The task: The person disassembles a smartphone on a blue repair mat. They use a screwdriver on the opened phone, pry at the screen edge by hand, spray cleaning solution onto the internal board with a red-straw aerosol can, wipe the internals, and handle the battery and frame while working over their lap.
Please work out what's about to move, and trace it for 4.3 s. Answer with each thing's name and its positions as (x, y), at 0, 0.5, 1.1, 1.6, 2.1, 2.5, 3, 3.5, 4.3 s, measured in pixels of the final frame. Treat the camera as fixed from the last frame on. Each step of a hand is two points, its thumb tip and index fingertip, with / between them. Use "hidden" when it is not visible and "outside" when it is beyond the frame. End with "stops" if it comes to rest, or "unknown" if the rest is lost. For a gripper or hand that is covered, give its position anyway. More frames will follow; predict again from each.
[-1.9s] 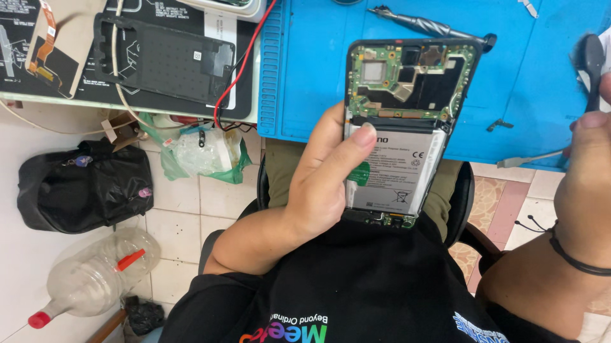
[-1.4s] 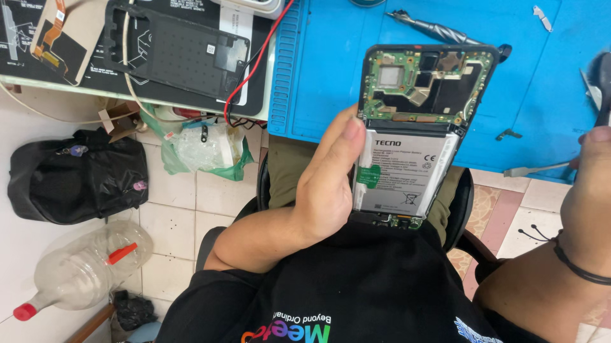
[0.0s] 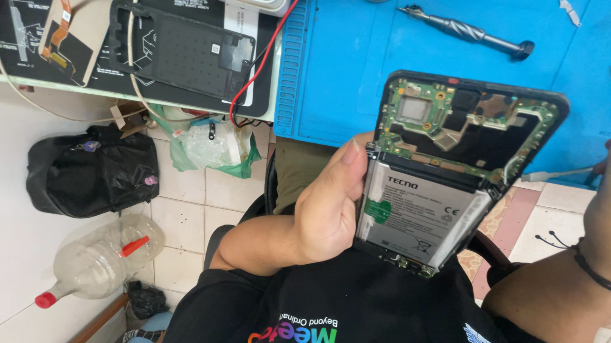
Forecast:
opened Tecno smartphone: (445, 173) (451, 150) (489, 169) (490, 169) (461, 163) (454, 161) (449, 170) (454, 166) (466, 199)
left hand: (349, 146)/(407, 142) (399, 174)/(413, 136) (434, 202)/(439, 158) (432, 208)/(437, 157) (370, 175)/(412, 151) (356, 164)/(406, 141) (366, 170)/(410, 147) (398, 186)/(421, 146) (412, 219)/(441, 181)

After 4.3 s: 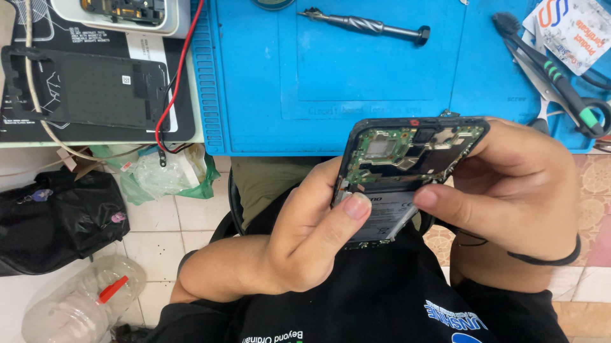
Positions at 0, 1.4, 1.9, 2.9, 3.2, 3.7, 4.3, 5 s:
opened Tecno smartphone: (401, 176) (402, 159) (411, 163) (408, 168) (383, 169) (380, 168) (369, 139) (375, 115)
left hand: (356, 206)/(375, 164) (372, 198)/(372, 152) (381, 212)/(379, 147) (374, 210)/(372, 159) (364, 197)/(362, 138) (359, 198)/(365, 131) (360, 203)/(360, 107) (392, 205)/(359, 104)
right hand: (418, 199)/(426, 150) (382, 196)/(396, 93) (380, 203)/(397, 101) (378, 197)/(380, 149) (386, 191)/(384, 134) (406, 163)/(394, 146) (405, 162)/(419, 124) (401, 165)/(422, 118)

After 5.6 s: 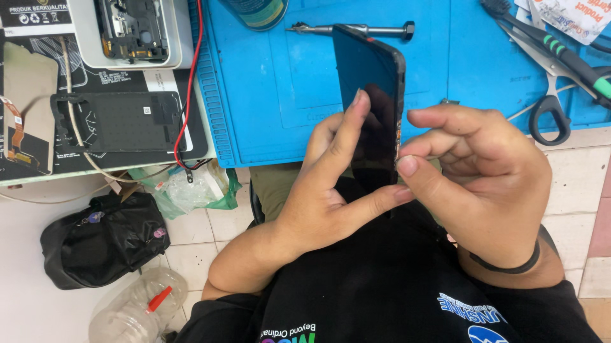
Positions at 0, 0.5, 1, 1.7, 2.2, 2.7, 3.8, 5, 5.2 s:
right hand: (408, 161)/(421, 117) (406, 156)/(416, 118) (401, 155)/(412, 118) (401, 158)/(410, 120) (399, 156)/(408, 121) (398, 154)/(407, 119) (397, 156)/(398, 114) (403, 166)/(400, 119) (403, 165)/(400, 119)

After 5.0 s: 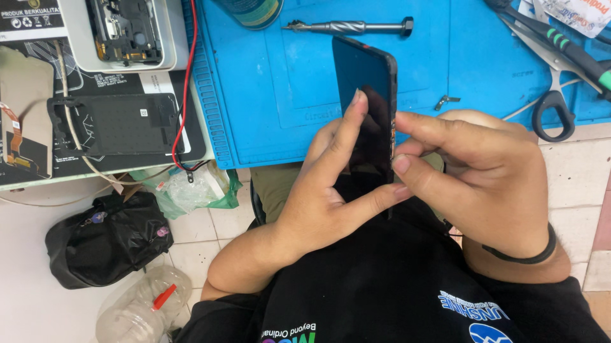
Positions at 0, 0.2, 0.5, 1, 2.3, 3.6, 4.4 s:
right hand: (403, 165)/(400, 118) (404, 164)/(400, 117) (403, 160)/(399, 116) (404, 160)/(401, 113) (395, 164)/(389, 124) stops

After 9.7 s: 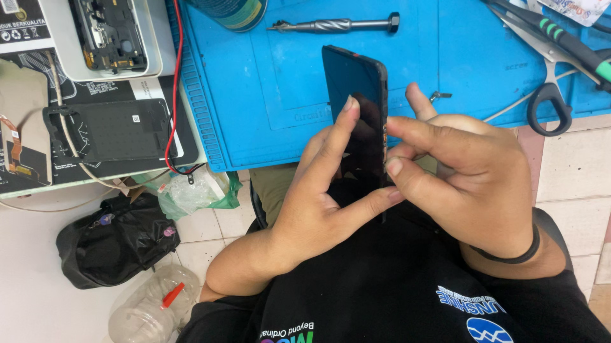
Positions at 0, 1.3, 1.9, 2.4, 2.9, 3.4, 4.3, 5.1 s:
opened Tecno smartphone: (362, 126) (364, 123) (365, 124) (365, 119) (388, 94) (380, 69) (381, 74) (357, 118)
left hand: (395, 200)/(348, 113) (396, 198)/(349, 110) (396, 197)/(350, 111) (404, 188)/(353, 97) (358, 143)/(329, 74) (349, 113)/(342, 64) (351, 116)/(343, 71) (346, 191)/(378, 116)
right hand: (396, 165)/(387, 128) (399, 162)/(391, 125) (399, 162)/(391, 125) (394, 172)/(394, 109) (408, 124)/(412, 75) (402, 92)/(407, 58) (407, 94)/(415, 49) (402, 114)/(389, 69)

